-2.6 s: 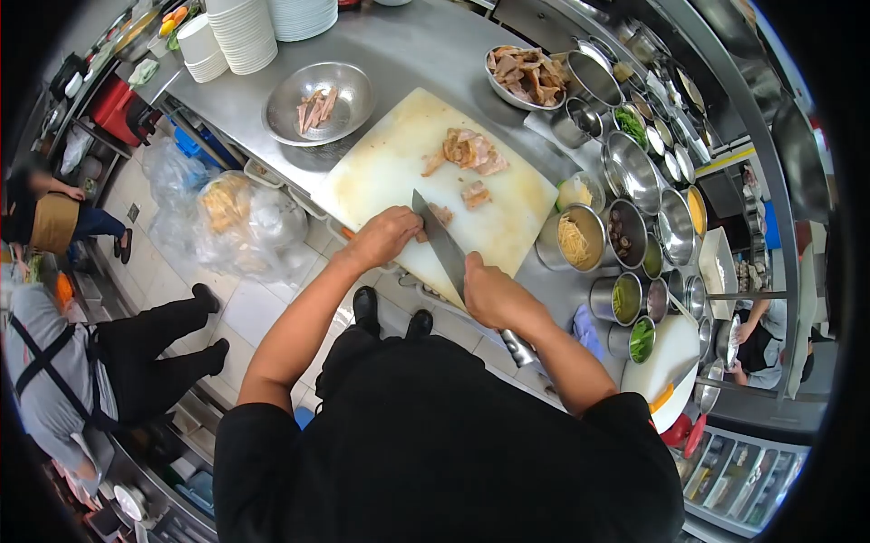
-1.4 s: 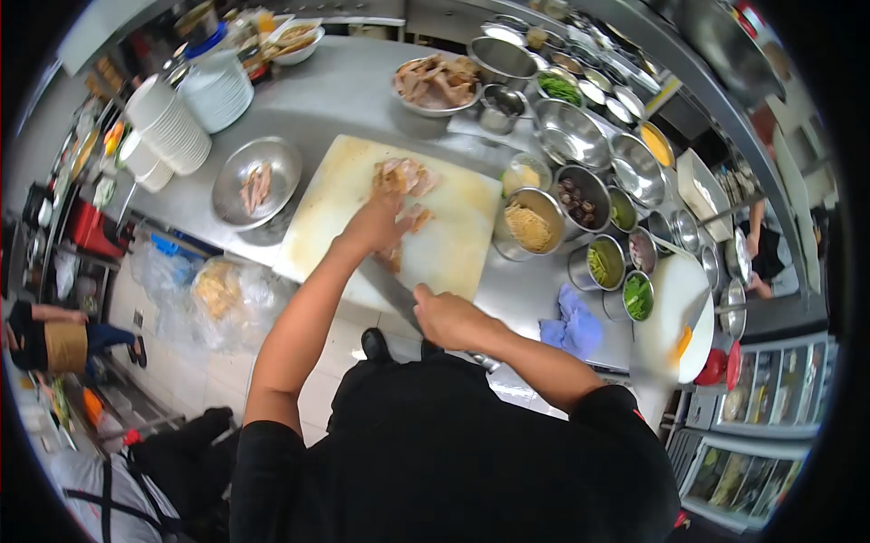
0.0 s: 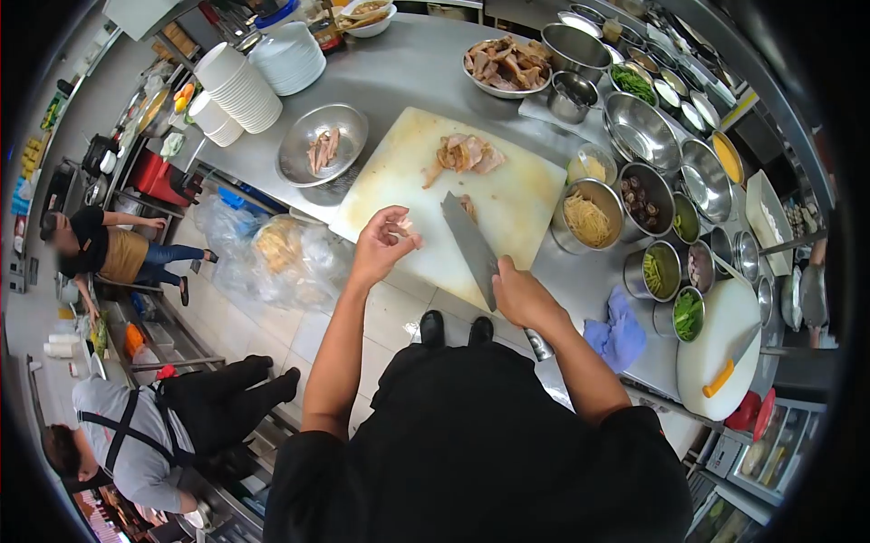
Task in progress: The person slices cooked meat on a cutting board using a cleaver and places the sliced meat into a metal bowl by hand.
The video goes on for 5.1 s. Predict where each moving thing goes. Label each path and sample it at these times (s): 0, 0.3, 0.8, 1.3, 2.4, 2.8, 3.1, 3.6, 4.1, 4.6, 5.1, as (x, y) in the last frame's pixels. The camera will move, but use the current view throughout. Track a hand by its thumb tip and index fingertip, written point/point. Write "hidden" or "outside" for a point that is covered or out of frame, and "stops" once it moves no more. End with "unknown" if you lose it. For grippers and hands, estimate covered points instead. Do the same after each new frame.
steel cleaver: (474, 252) (471, 252) (456, 255) (465, 250) (462, 246) (458, 255) (448, 249) (456, 244) (442, 245) (433, 242) (424, 243)
small pink meat chunk: (404, 225) (415, 229) (424, 238) (418, 240) (409, 233) (411, 237) (411, 240) (413, 234) stops
left hand: (416, 237)/(406, 211) (423, 237)/(408, 226) (409, 224)/(407, 221) (409, 256)/(420, 229) (414, 235)/(408, 215) (428, 246)/(415, 227) (420, 244)/(412, 219) (420, 242)/(412, 220) (408, 225)/(406, 216) stops
right hand: (498, 277)/(506, 277) (497, 277)/(506, 276) (482, 277)/(493, 275) (490, 274)/(501, 277) (487, 270)/(499, 267) (484, 278)/(495, 276) (473, 271)/(484, 269) (482, 265)/(492, 266) (471, 263)/(480, 259) (462, 266)/(473, 255) (454, 268)/(465, 258)

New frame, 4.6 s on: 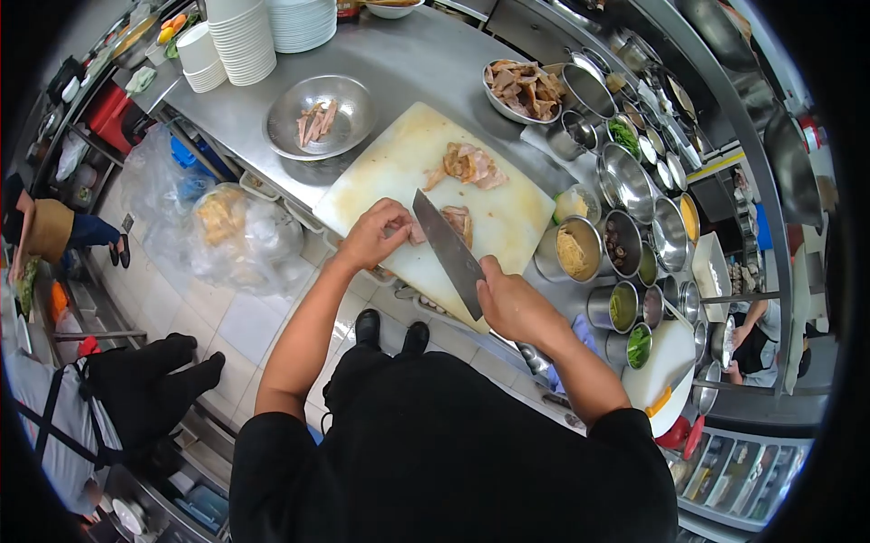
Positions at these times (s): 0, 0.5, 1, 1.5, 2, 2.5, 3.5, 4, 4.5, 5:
steel cleaver: (451, 254) (441, 253) (430, 236) (416, 225) (475, 221) (452, 232) (453, 249) (455, 257) (454, 259) (453, 249)
small pink meat chunk: (415, 232) (412, 234) (411, 232) (409, 234) (400, 229) (404, 236) (428, 241) (426, 241) (413, 240) (398, 239)
left hand: (407, 229)/(410, 221) (406, 228)/(408, 219) (405, 226)/(407, 218) (405, 230)/(403, 223) (402, 226)/(408, 211) (364, 196)/(371, 193) (423, 234)/(426, 230) (420, 234)/(422, 228) (414, 234)/(417, 231) (376, 223)/(382, 213)
right hand: (481, 283)/(489, 274) (474, 285)/(481, 276) (451, 259)/(462, 252) (440, 270)/(445, 257) (488, 260)/(495, 260) (469, 260)/(470, 260) (490, 293)/(489, 284) (496, 293)/(496, 283) (497, 291)/(497, 285) (477, 282)/(488, 279)

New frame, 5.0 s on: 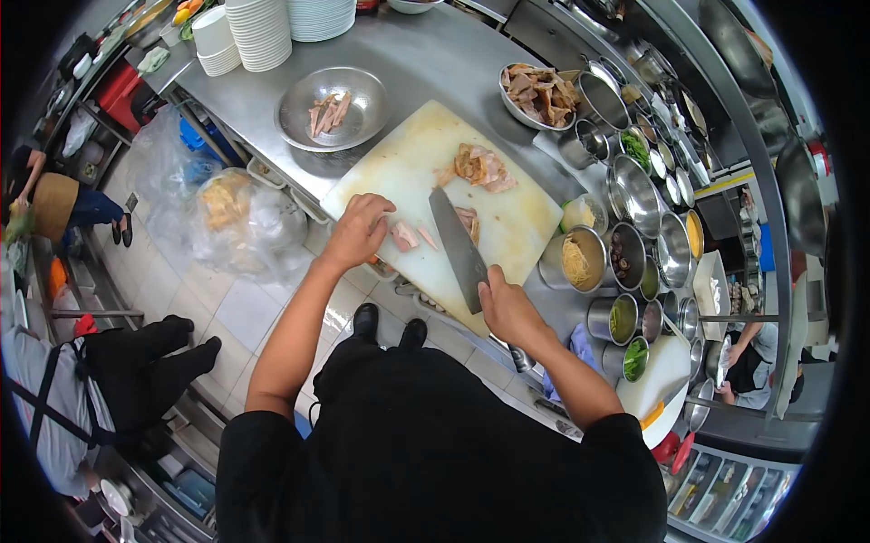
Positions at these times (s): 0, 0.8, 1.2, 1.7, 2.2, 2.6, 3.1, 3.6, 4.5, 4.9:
steel cleaver: (459, 251) (428, 243) (428, 244) (422, 252) (420, 253) (474, 254) (486, 270) (404, 204) (516, 268) (512, 270)
narrow meat strip with golden skin: (444, 176) (444, 176) (444, 176) (444, 176) (444, 176) (444, 176) (444, 176) (444, 176) (452, 172) (436, 225)
left hand: (384, 220)/(390, 210) (392, 221)/(394, 213) (393, 218)/(396, 211) (389, 233)/(389, 229) (388, 234)/(388, 232) (411, 240)/(397, 208) (490, 248)/(488, 212) (404, 126)/(399, 114) (451, 178)/(444, 166) (438, 206)/(435, 209)
right hand: (482, 286)/(492, 284) (463, 280)/(464, 270) (452, 279)/(461, 272) (463, 286)/(462, 278) (451, 286)/(459, 280) (487, 288)/(487, 290) (488, 294)/(486, 293) (412, 215)/(413, 218) (526, 319)/(529, 306) (521, 323)/(525, 311)

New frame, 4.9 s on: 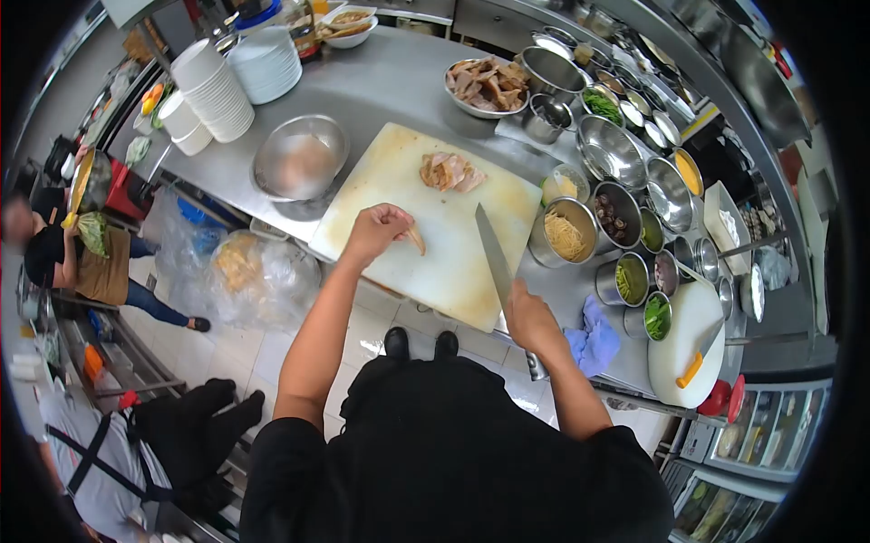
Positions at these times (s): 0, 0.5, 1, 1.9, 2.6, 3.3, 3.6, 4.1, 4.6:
steel cleaver: (495, 261) (442, 265) (428, 264) (451, 252) (398, 219) (520, 221) (520, 237) (530, 238) (499, 236)
narrow meat strip with golden skin: (413, 238) (414, 256) (411, 257) (410, 251) hidden hidden hidden hidden hidden
thin pink meat scrap: hidden hidden hidden hidden hidden hidden (444, 154) (421, 198) (401, 257)
left hand: (410, 220)/(408, 223) (404, 255)/(407, 245) (402, 250)/(405, 245) (393, 253)/(388, 241) (361, 200)/(356, 164) (438, 145)/(437, 136) (446, 155)/(441, 149) (424, 197)/(427, 194) (408, 274)/(403, 240)
right hand: (516, 309)/(519, 297) (472, 294)/(481, 287) (468, 301)/(466, 289) (480, 280)/(483, 275) (416, 234)/(417, 238) (510, 274)/(517, 266) (507, 297)/(514, 281) (524, 296)/(523, 278) (511, 286)/(510, 272)

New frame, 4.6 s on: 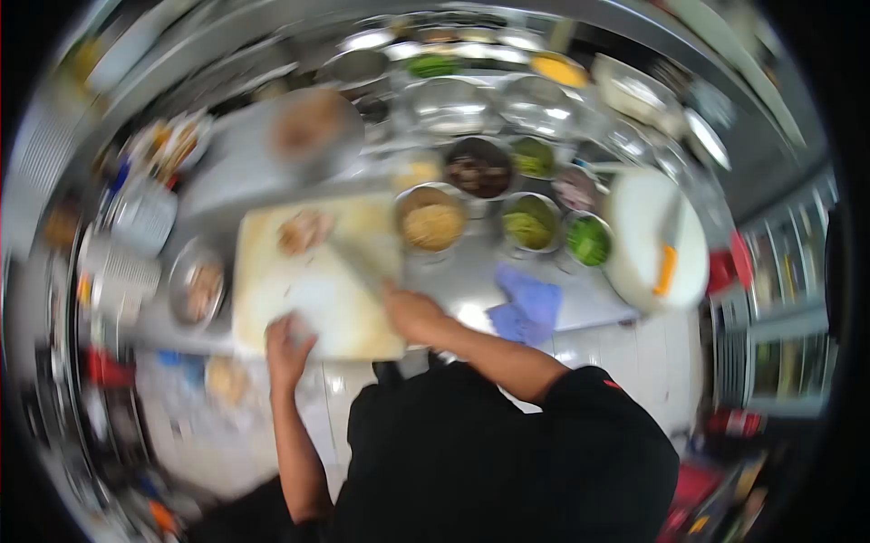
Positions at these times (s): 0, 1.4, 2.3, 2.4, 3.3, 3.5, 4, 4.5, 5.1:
steel cleaver: (360, 269) (305, 333) (309, 324) (305, 325) (329, 295) (330, 297) (329, 307) stops
thin pink meat scrap: (298, 330) (296, 330) (275, 331) (248, 320) hidden hidden hidden hidden hidden
flat meat slab with golden skin: (298, 233) (298, 233) (298, 233) (298, 233) (270, 232) (251, 240) (247, 294) (268, 330) (250, 321)
left hand: (312, 340)/(292, 315) (290, 330)/(287, 325) (278, 325)/(275, 321) (255, 310)/(251, 305) (268, 238)/(269, 223) (239, 243)/(242, 238) (238, 303)/(234, 291) (243, 327)/(251, 307) (233, 317)/(252, 307)
right hand: (395, 308)/(392, 294) (350, 341)/(346, 332) (339, 336)/(352, 328) (338, 339)/(351, 331) (378, 334)/(364, 311) (372, 326)/(367, 309) (360, 323)/(372, 314) stops

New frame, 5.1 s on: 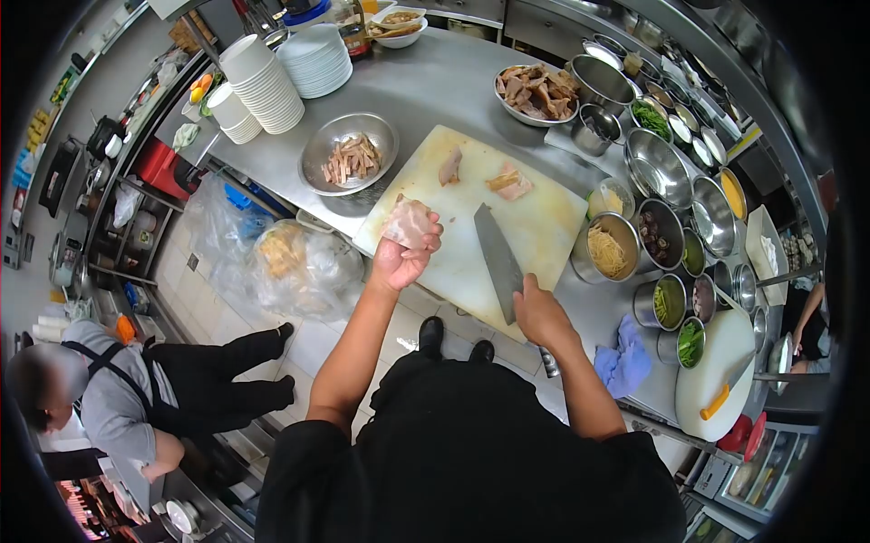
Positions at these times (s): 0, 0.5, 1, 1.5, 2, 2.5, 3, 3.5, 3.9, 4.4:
flat meat slab with golden skin: (409, 224) (411, 223) (431, 235) (452, 242) (456, 242) (445, 223) (442, 247) (441, 255) (439, 259) (434, 248)
left hand: (399, 209)/(433, 214) (405, 213)/(439, 218) (429, 223)/(427, 208) (451, 259)/(455, 215) (455, 251)/(432, 222) (444, 236)/(444, 225) (424, 252)/(432, 238) (423, 260)/(425, 238) (434, 271)/(428, 238) (428, 257)/(413, 228)

